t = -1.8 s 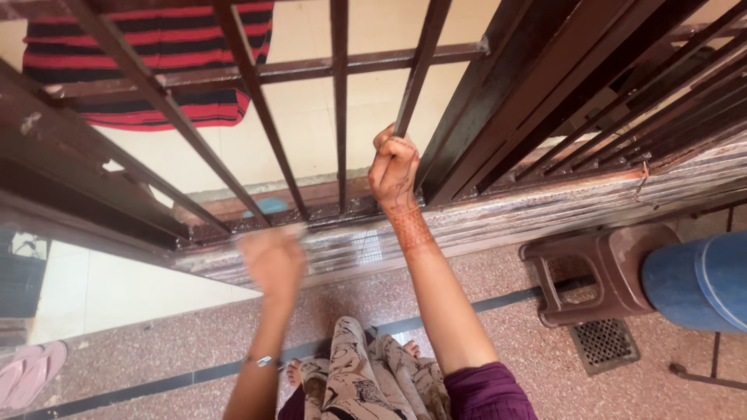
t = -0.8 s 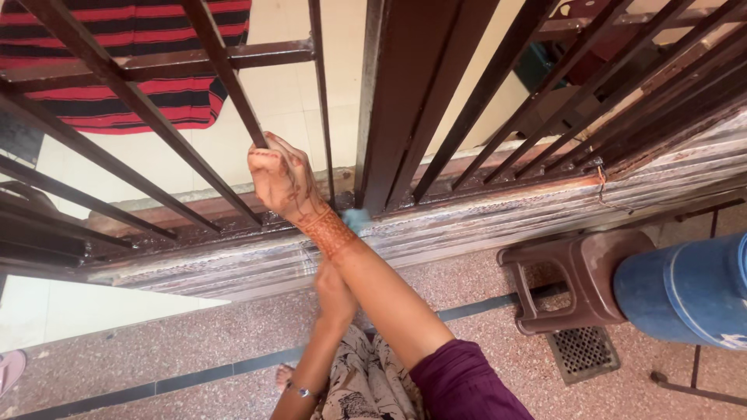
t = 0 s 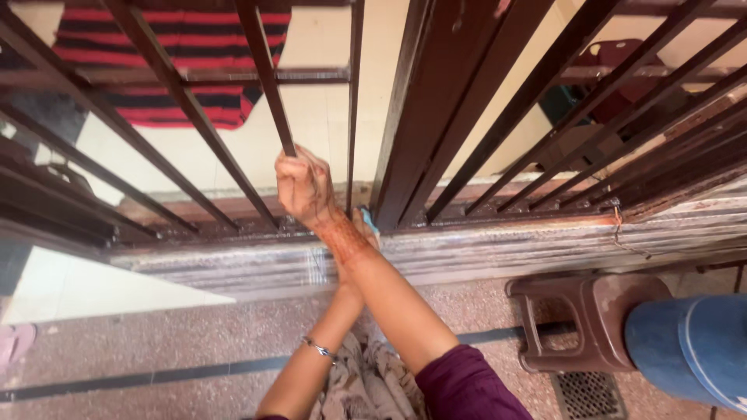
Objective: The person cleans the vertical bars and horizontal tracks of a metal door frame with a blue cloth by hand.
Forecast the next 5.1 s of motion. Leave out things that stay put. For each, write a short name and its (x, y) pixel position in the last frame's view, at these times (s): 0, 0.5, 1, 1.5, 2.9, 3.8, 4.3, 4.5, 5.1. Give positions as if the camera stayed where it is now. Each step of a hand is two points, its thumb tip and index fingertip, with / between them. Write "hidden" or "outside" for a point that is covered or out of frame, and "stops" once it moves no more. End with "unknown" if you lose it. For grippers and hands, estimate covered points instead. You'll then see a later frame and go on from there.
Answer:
blue and beige cloth: (369, 222) (366, 233) (397, 218) (467, 145) (446, 147) (464, 141) (455, 145) (440, 161) (409, 186)
left hand: (370, 238)/(360, 213) (355, 251)/(348, 233) (359, 235)/(382, 214) (385, 127)/(364, 99) (402, 138)/(371, 103) (415, 142)/(383, 104) (416, 140)/(382, 108) (419, 138)/(384, 106) (408, 130)/(376, 99)
right hand: (282, 163)/(284, 167) (308, 216)/(305, 200) (393, 231)/(394, 210) (434, 155)/(468, 116) (418, 169)/(451, 143) (435, 161)/(477, 140) (426, 168)/(464, 146) (416, 179)/(447, 158) (402, 198)/(390, 189)

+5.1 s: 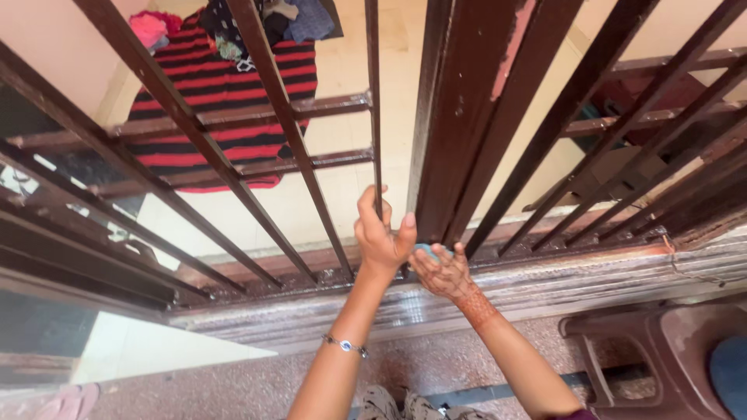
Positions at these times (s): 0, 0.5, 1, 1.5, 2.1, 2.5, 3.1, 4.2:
blue and beige cloth: (428, 251) (432, 279) (463, 254) (440, 257) (441, 255) (515, 241) (474, 215) (448, 248)
left hand: (410, 211)/(379, 185) (399, 203)/(376, 187) (384, 200)/(364, 186) (373, 197)/(360, 187) (371, 198)/(360, 190) (390, 207)/(348, 188) (461, 217)/(405, 196) (450, 199)/(411, 194)
right hand: (423, 262)/(409, 256) (454, 296)/(428, 292) (467, 272)/(462, 260) (439, 285)/(445, 251) (449, 285)/(445, 254) (511, 251)/(515, 220) (458, 214)/(465, 197) (444, 254)/(463, 219)

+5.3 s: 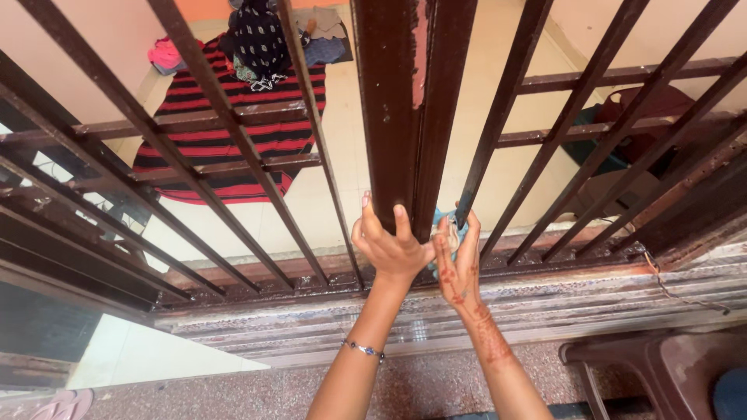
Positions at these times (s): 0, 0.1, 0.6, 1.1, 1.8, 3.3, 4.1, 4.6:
blue and beige cloth: (447, 233) (451, 214) (461, 188) (442, 267) (508, 189) hidden (526, 240) (643, 181)
left hand: (441, 215)/(398, 204) (440, 215)/(397, 204) (427, 226)/(401, 203) (427, 228)/(404, 207) (425, 250)/(410, 236) (541, 165)/(574, 141) (541, 163)/(577, 141) (550, 167)/(579, 147)
right hand: (442, 230)/(464, 201) (454, 219)/(471, 192) (465, 182)/(472, 164) (445, 269)/(454, 252) (528, 174)/(523, 176) (511, 273)/(506, 249) (528, 270)/(520, 250) (655, 188)/(654, 167)

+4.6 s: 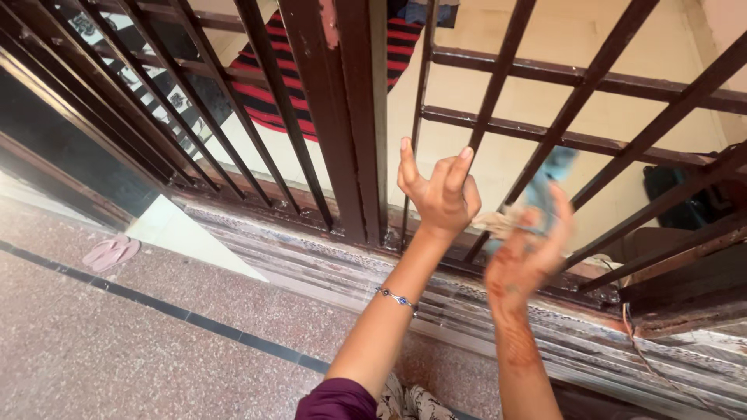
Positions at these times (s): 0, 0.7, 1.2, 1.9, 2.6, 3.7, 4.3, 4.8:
blue and beige cloth: (531, 208) (476, 233) (502, 267) (534, 223) (608, 314) (547, 267) outside (599, 281)
left hand: (461, 166)/(468, 148) (459, 166)/(468, 150) (456, 170)/(465, 154) (510, 201)/(459, 157) (514, 199)/(460, 158) (514, 202)/(458, 162) (517, 202)/(461, 163) (519, 199)/(465, 160)
right hand: (533, 216)/(552, 199) (478, 227)/(482, 229) (503, 282)/(508, 257) (538, 220)/(550, 220) (596, 319)/(612, 303) (568, 274)/(559, 266) (744, 242)/outside (615, 275)/(597, 292)

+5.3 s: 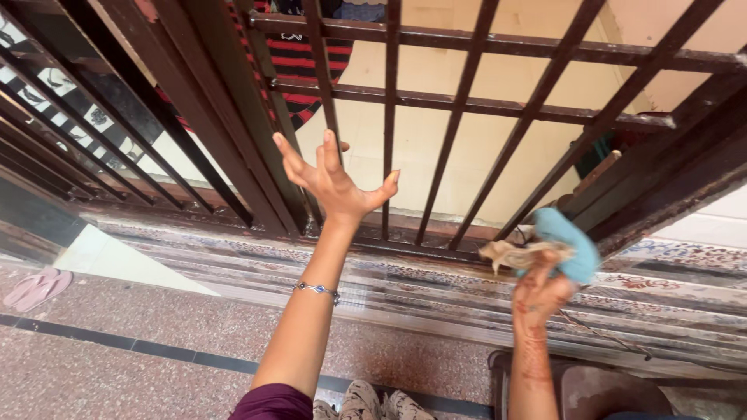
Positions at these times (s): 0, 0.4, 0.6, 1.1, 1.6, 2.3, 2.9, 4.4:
blue and beige cloth: (551, 249) (636, 170) (597, 210) (536, 268) (508, 264) (508, 271) (482, 271) (490, 236)
right hand: (557, 244)/(560, 236) (620, 159)/(609, 173) (574, 197)/(571, 208) (516, 268)/(525, 268) (504, 276)/(517, 264) (509, 275)/(519, 262) (479, 268)/(484, 262) (487, 275)/(487, 251)

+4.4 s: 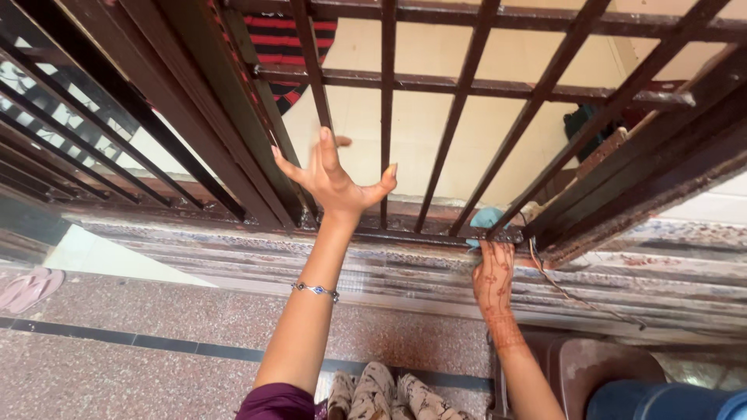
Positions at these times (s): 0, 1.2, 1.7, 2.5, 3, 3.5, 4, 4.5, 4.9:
blue and beige cloth: (486, 224) (487, 223) (466, 241) (449, 224) (416, 236) (379, 249) (397, 255) (419, 245) (409, 246)
left hand: (395, 162)/(324, 129) (398, 170)/(340, 143) (393, 168)/(334, 141) (392, 172)/(334, 143) (393, 176)/(334, 146) (389, 172)/(331, 145) (391, 171)/(333, 142) (393, 180)/(338, 150) (392, 179)/(337, 148)
right hand: (482, 263)/(483, 239) (477, 269)/(481, 246) (466, 262)/(464, 241) (445, 255)/(442, 238) (345, 251)/(346, 242) (392, 261)/(382, 243) (407, 256)/(405, 239) (428, 250)/(432, 241) (369, 245)/(370, 236)

